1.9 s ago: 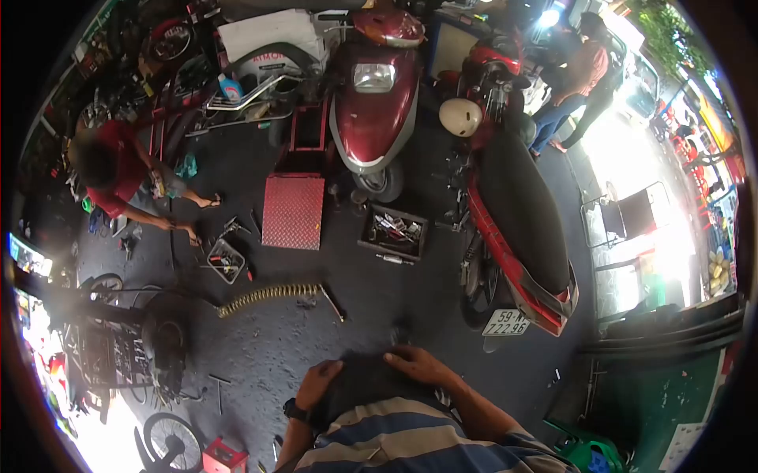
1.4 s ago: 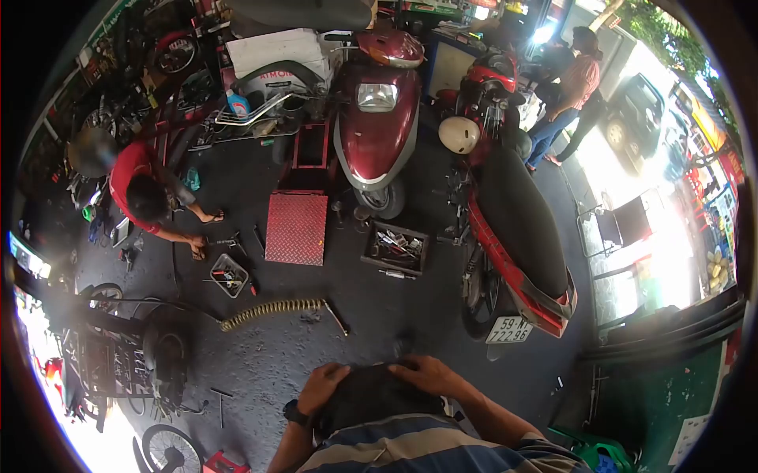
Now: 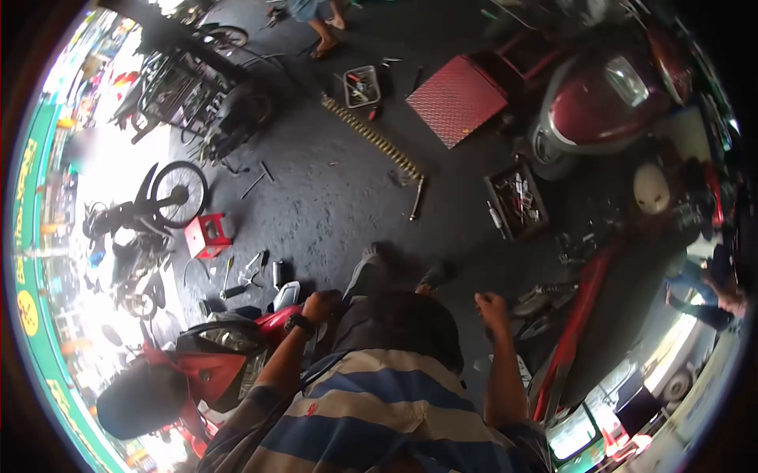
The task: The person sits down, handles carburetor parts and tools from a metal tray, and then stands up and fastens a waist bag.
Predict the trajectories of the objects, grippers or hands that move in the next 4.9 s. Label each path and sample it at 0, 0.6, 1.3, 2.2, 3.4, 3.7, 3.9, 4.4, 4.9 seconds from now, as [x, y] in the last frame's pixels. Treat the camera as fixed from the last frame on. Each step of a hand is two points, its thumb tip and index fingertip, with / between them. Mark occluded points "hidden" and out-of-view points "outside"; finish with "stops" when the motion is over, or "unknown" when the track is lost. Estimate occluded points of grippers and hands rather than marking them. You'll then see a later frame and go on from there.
left hand: [337, 303]/[336, 302] [316, 239]/[317, 240] [355, 181]/[356, 186] [354, 47]/[362, 47] [340, 76]/[341, 79] [342, 75]/[343, 78] [335, 83]/[336, 86] [407, 100]/[418, 100] [401, 79]/[405, 81]
right hand: [477, 295]/[476, 304] [463, 257]/[463, 264] [491, 100]/[494, 108] [358, 28]/[363, 31] [350, 64]/[349, 64] [350, 67]/[347, 68] [367, 81]/[366, 81] [396, 66]/[396, 81] [394, 60]/[391, 71]

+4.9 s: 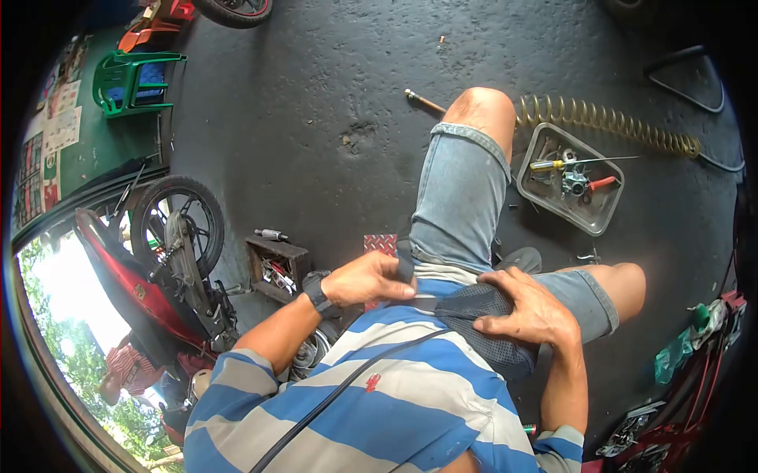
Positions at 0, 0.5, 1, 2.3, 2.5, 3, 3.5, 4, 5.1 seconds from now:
left hand: [414, 289]/[415, 290] [430, 247]/[437, 257] [401, 321]/[409, 296] [402, 302]/[409, 293] [400, 298]/[401, 291] [401, 300]/[408, 295] [396, 294]/[399, 287] [394, 293]/[396, 291] [396, 299]/[401, 289]
right hand: [477, 326]/[486, 279] [434, 312]/[441, 293] [428, 310]/[434, 291] [432, 307]/[442, 293] [432, 310]/[440, 287] [431, 308]/[440, 282] [431, 306]/[438, 271] [434, 305]/[426, 274] [432, 302]/[422, 273]

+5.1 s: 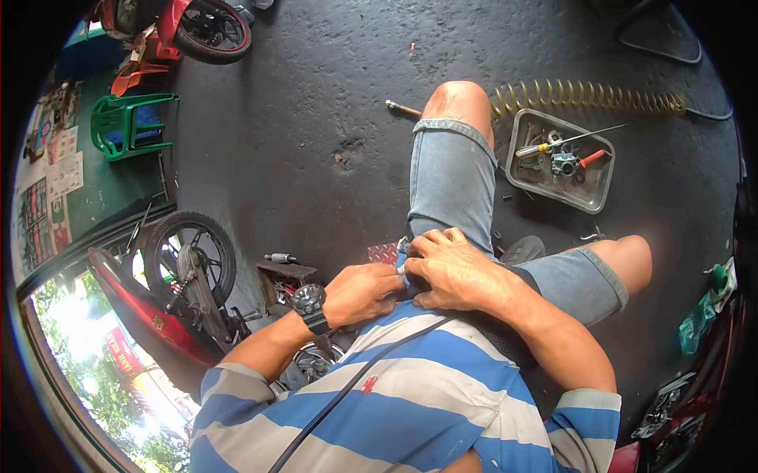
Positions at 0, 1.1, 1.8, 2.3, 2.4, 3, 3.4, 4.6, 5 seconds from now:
left hand: [390, 300]/[393, 288] [386, 298]/[399, 279] [397, 287]/[403, 272] [406, 305]/[411, 284] [405, 305]/[412, 286] [409, 296]/[411, 280] [411, 306]/[413, 286] [418, 304]/[412, 292] [368, 323]/[380, 310]
right hand: [424, 298]/[411, 271] [431, 291]/[435, 286] [440, 280]/[441, 273] [439, 279]/[442, 272] [438, 282]/[443, 273] [433, 284]/[446, 276] [431, 287]/[443, 280] [521, 376]/[552, 322] [513, 324]/[537, 279]

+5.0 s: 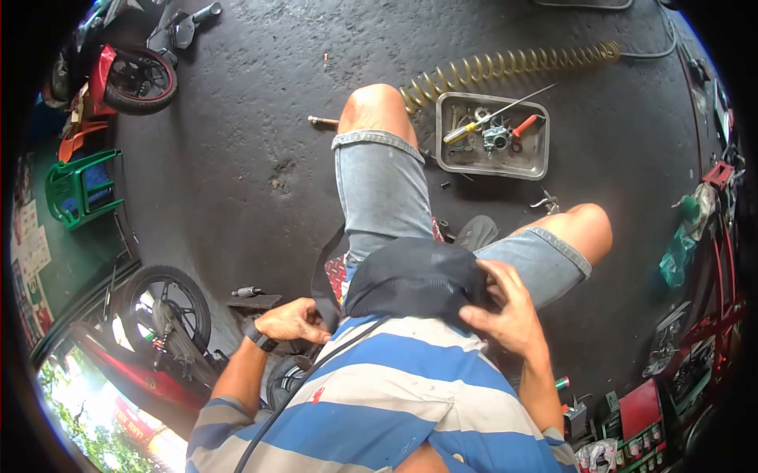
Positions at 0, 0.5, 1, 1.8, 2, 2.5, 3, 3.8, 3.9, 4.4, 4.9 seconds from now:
left hand: [327, 341]/[337, 326] [336, 198]/[333, 201] [461, 149]/[455, 143] [347, 335]/[347, 322] [352, 333]/[348, 323] [352, 332]/[348, 321] [341, 335]/[342, 341] [325, 269]/[330, 287] [322, 269]/[327, 284] [346, 323]/[349, 318] [348, 318]/[353, 311]
right hand: [461, 316]/[480, 265] [509, 259]/[522, 228] [453, 243]/[469, 212] [460, 329]/[474, 319] [473, 325]/[488, 324] [462, 308]/[472, 283] [372, 312]/[373, 278] [364, 324]/[368, 304] [359, 319]/[366, 307] [364, 306]/[375, 302] [367, 304]/[372, 298]

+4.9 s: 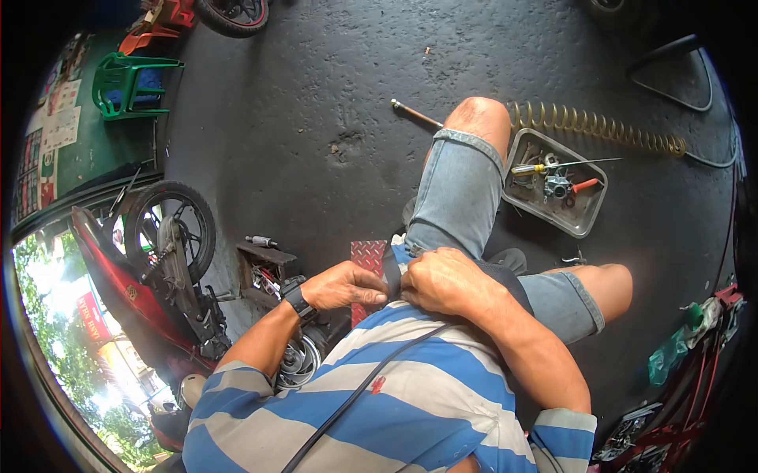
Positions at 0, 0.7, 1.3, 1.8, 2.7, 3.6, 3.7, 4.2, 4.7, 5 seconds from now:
left hand: [383, 300]/[387, 295] [394, 305]/[396, 295] [402, 224]/[399, 233] [543, 146]/[536, 145] [545, 177]/[537, 173] [545, 186]/[537, 181] [547, 194]/[543, 185] [564, 218]/[562, 209] [561, 220]/[558, 211] [514, 211]/[509, 203]
right hand: [409, 292]/[414, 288] [437, 292]/[446, 262] [525, 302]/[529, 274] [579, 243]/[594, 218] [464, 353]/[476, 309] [470, 366]/[478, 311] [476, 375]/[488, 321] [487, 382]/[506, 349] [472, 386]/[480, 389] [446, 405]/[445, 405]

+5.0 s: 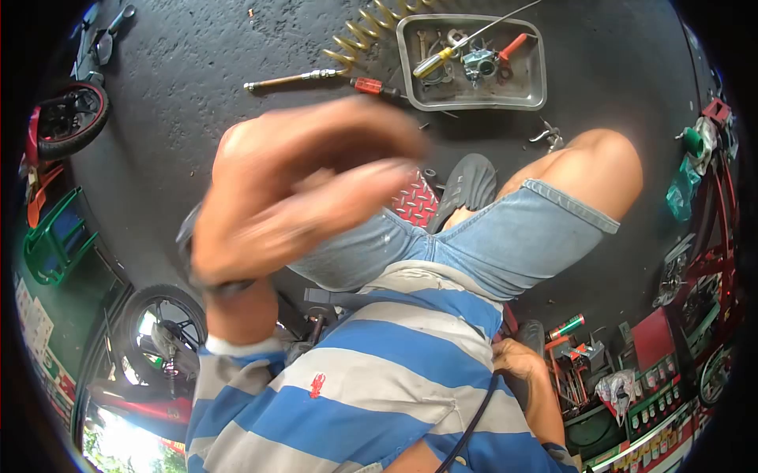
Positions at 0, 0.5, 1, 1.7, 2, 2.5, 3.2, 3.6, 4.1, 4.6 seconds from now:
metal tray with tools and carburetor parts: [471, 63] [471, 63] [471, 63] [471, 63] [471, 63] [471, 63] [471, 63] [470, 63] [470, 66] [482, 96]
left hand: [392, 181]/[389, 156] [353, 368]/[353, 361] [341, 382]/[339, 377] [482, 370]/[517, 366] [497, 380]/[518, 377] [499, 382]/[524, 375] [461, 151]/[466, 140] [414, 104]/[401, 101] [419, 101]/[404, 99] [422, 121]/[420, 127]
right hand: [480, 367]/[480, 364] [492, 361]/[484, 350] [501, 369]/[492, 367] [515, 355]/[512, 333] [494, 352]/[493, 346] [500, 347]/[499, 338] [576, 177]/[574, 177] [536, 84]/[548, 79] [525, 113]/[528, 111] [537, 141]/[542, 134]

